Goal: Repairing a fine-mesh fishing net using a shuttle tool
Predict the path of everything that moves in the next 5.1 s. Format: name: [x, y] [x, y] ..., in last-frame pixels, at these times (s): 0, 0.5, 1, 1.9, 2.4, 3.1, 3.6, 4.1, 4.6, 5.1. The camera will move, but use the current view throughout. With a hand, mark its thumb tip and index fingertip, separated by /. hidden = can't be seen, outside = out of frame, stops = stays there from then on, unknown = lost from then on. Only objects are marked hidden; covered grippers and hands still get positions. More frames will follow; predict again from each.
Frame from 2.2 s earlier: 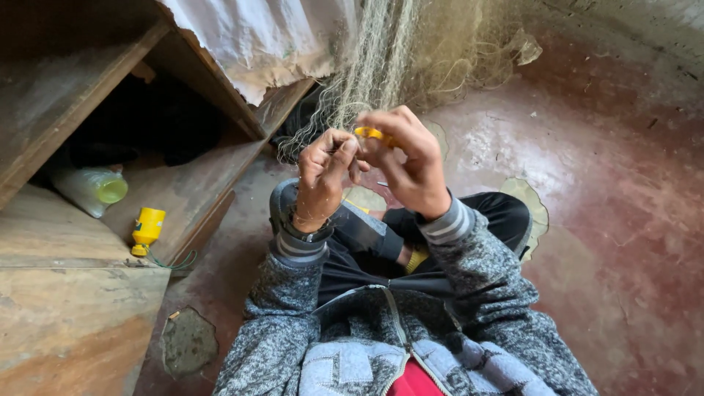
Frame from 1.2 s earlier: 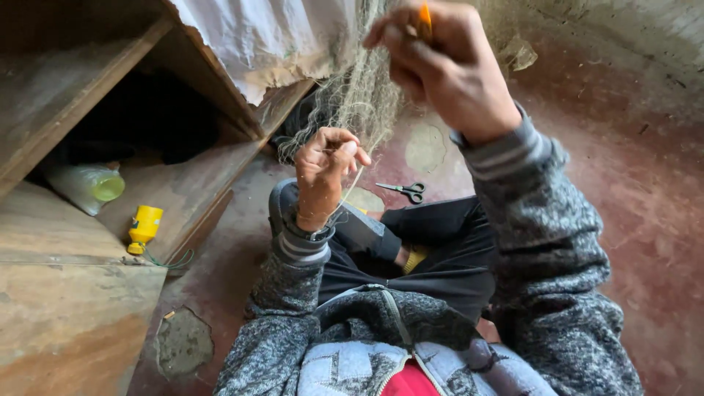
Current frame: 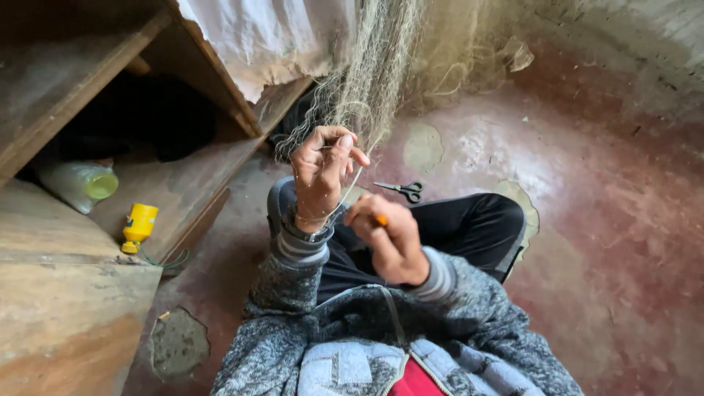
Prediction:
orange netting shuttle: [381, 220] [437, 200] [457, 171] [388, 55] [399, 52] [401, 93] [392, 109] [401, 114] [412, 117] [423, 119]
fine-mesh fishing net: [372, 75] [366, 74] [373, 68] [354, 70] [357, 63] [359, 53] [373, 53] [388, 48] [396, 48] [394, 47]
left hand: [348, 135]/[355, 138] [346, 133]/[339, 131] [347, 130]/[327, 137] [330, 134]/[310, 146] [331, 140]/[311, 148] [323, 141]/[306, 147] [326, 136]/[308, 139] [337, 132]/[325, 133] [351, 126]/[337, 133] [338, 121]/[340, 137]
right hand: [369, 219]/[347, 225] [412, 197]/[393, 207] [419, 164]/[403, 161] [361, 42]/[396, 48] [370, 40]/[397, 53] [355, 95]/[356, 73] [349, 111]/[349, 114] [364, 108]/[363, 111] [374, 111]/[370, 109] [390, 114]/[389, 123]

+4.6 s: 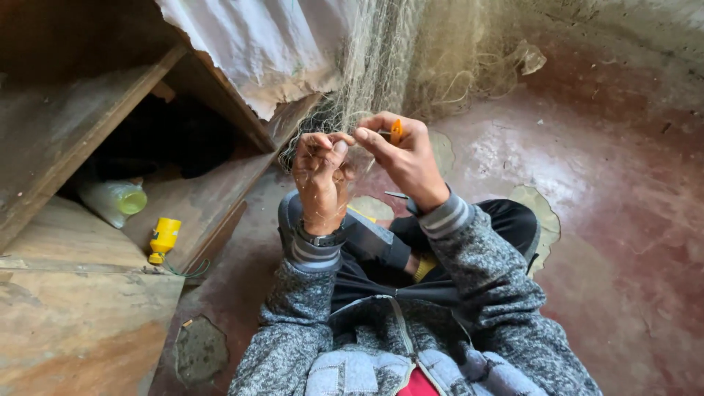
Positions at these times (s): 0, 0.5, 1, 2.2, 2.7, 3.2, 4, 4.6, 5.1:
orange netting shuttle: [396, 132] [411, 133] [417, 138] [614, 114] [498, 136] [432, 149] [392, 127] [443, 111] [406, 126]
fine-mesh fishing net: [376, 70] [377, 69] [388, 70] [397, 77] [379, 81] [371, 83] [377, 68] [366, 88] [390, 72]
left hand: [340, 143]/[327, 150] [328, 140]/[331, 154] [340, 143]/[341, 161] [352, 150]/[347, 159] [337, 149]/[328, 153] [339, 155]/[331, 167] [340, 143]/[332, 152] [328, 136]/[331, 137] [338, 132]/[341, 134]
right hand: [359, 129]/[356, 127] [379, 130]/[379, 139] [385, 131]/[385, 142] [543, 102]/[533, 96] [526, 67]/[526, 39] [389, 140]/[398, 100] [371, 97]/[362, 99] [406, 100]/[391, 100] [371, 124]/[368, 130]

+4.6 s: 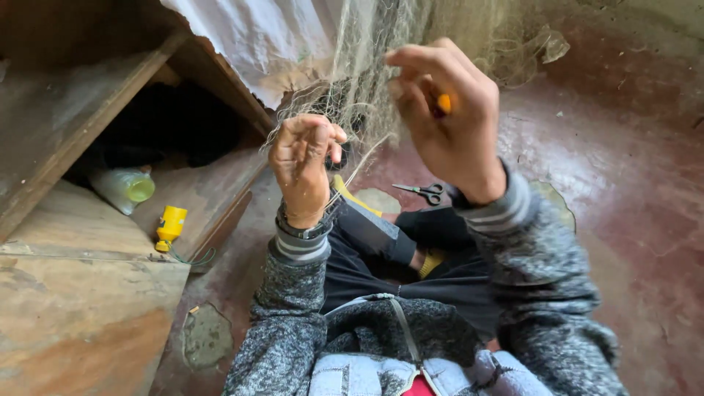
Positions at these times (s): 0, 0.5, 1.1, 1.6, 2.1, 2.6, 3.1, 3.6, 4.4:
orange netting shuttle: [443, 103] [409, 119] [422, 123] [426, 128] [398, 109] [441, 133] [458, 141] [467, 144] [463, 150]
fine-mesh fishing net: [363, 77] [391, 60] [395, 58] [391, 65] [379, 57] [380, 57] [387, 58] stops
left hand: [323, 129]/[326, 130] [334, 125]/[337, 126] [346, 124]/[350, 124] [331, 130]/[331, 124] [324, 129]/[328, 122] [303, 115]/[309, 110] [323, 113]/[332, 111] [345, 124]/[351, 123] [303, 143]/[339, 148]
right hand: [405, 91]/[386, 91] [371, 116]/[368, 122] [383, 114]/[380, 122] [391, 120]/[389, 131] [362, 107]/[359, 101] [408, 126]/[406, 129] [430, 133]/[428, 133] [439, 135]/[437, 136] [437, 140]/[435, 140]

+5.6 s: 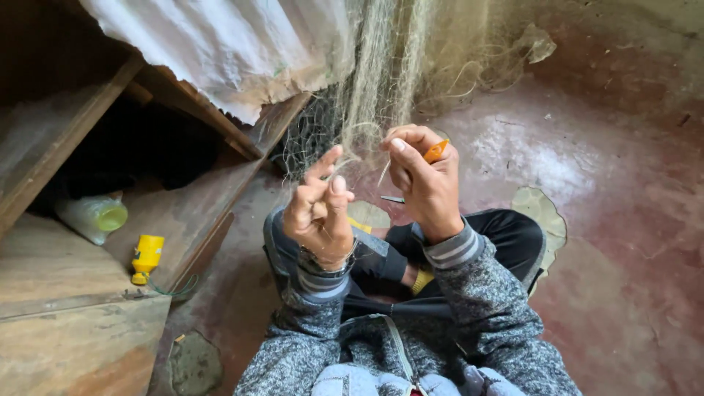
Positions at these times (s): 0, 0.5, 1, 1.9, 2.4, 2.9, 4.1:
orange netting shuttle: [433, 153] [442, 176] [444, 177] [425, 180] [427, 178] [510, 207] [419, 208]
fine-mesh fishing net: [380, 79] [390, 83] [392, 79] [388, 82] [390, 85] [380, 97] [364, 87]
left hand: [339, 180]/[346, 196] [337, 156]/[337, 152] [355, 158]/[362, 157] [333, 168]/[343, 175] [339, 172]/[341, 174] [337, 174]/[341, 172] [330, 186]/[326, 180]
right hand: [395, 143]/[389, 144] [404, 163]/[399, 167] [407, 163]/[401, 167] [389, 172]/[384, 174] [388, 170]/[381, 173] [462, 183]/[443, 190] [333, 201]/[331, 205]

